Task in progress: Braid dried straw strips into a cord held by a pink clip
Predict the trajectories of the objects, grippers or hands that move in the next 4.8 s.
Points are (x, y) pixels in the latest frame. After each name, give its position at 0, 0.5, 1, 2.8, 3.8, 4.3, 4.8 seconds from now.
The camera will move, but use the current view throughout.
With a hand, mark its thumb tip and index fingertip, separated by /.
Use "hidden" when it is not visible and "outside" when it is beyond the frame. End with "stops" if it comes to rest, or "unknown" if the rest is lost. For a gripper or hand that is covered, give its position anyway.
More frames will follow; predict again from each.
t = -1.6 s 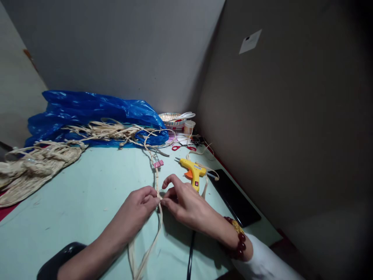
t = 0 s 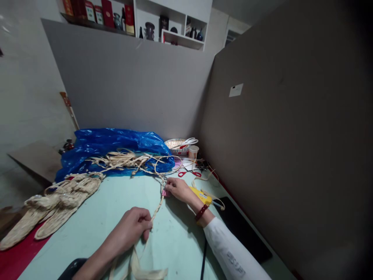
braided straw cord: (154, 215) (140, 209) (140, 205) (153, 205) (161, 204) (162, 204) (163, 208)
left hand: (153, 224)/(151, 232) (139, 210)/(137, 221) (139, 205)/(136, 216) (160, 201)/(156, 209) (164, 204)/(162, 212) (159, 204)/(160, 211) (168, 216)/(169, 223)
right hand: (166, 187)/(167, 190) (163, 184)/(166, 187) (164, 186)/(165, 186) (171, 187)/(168, 186) (171, 203)/(166, 207) (165, 202)/(164, 207) (164, 205)/(166, 209)

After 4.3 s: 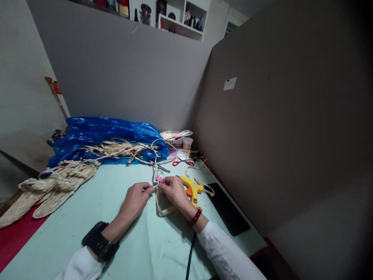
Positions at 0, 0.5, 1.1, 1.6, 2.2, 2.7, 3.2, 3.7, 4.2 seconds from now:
left hand: (154, 188)/(155, 194) (162, 198)/(163, 204) (156, 196)/(155, 197) (165, 191)/(159, 187) (158, 191)/(156, 192) (159, 187)/(158, 193) unknown

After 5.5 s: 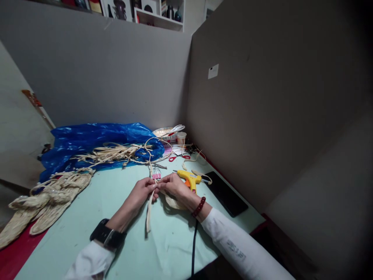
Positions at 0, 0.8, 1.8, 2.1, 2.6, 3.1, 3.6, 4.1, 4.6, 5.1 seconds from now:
left hand: (159, 185)/(157, 187) (155, 188)/(151, 193) (157, 189)/(154, 194) (156, 190)/(153, 198) (161, 196)/(163, 202) (162, 185)/(158, 192) (154, 189)/(151, 194) (156, 188)/(151, 194) (157, 188)/(153, 193) (156, 190)/(152, 201)
right hand: (158, 187)/(155, 192) (158, 198)/(158, 198) (157, 188)/(160, 193) (160, 188)/(160, 195) (158, 188)/(159, 194) (156, 188)/(155, 193) (162, 189)/(161, 194) (153, 208)/(154, 208) (156, 188)/(154, 190) (160, 189)/(161, 195)

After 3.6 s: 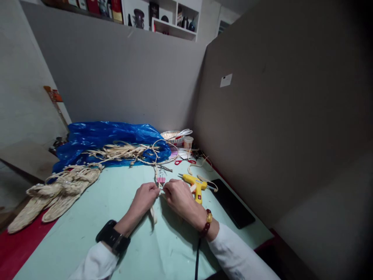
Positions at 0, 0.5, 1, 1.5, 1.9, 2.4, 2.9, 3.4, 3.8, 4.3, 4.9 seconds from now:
left hand: (160, 190)/(157, 195) (162, 189)/(157, 195) (164, 190)/(159, 194) (162, 191)/(157, 201) (165, 200)/(166, 203) (164, 187)/(162, 192) (162, 193)/(158, 199) (161, 192)/(156, 197) (165, 192)/(161, 199) (166, 195)/(166, 207) (168, 190)/(165, 196)
right hand: (167, 191)/(166, 196) (158, 208)/(158, 209) (162, 189)/(159, 191) (166, 190)/(166, 197) (165, 190)/(164, 195) (165, 190)/(160, 195) (167, 192)/(165, 196) (160, 197)/(162, 201) (164, 191)/(164, 200) stops

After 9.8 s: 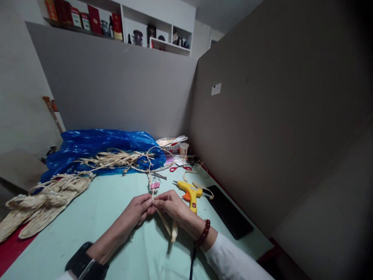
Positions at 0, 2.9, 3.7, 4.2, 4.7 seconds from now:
left hand: (158, 198)/(154, 208) (153, 206)/(150, 212) (153, 203)/(150, 214) (161, 215)/(156, 230) (158, 202)/(154, 208)
right hand: (154, 204)/(148, 214) (183, 189)/(174, 177) (155, 203)/(153, 208) (153, 204)/(153, 207) (154, 205)/(149, 211)

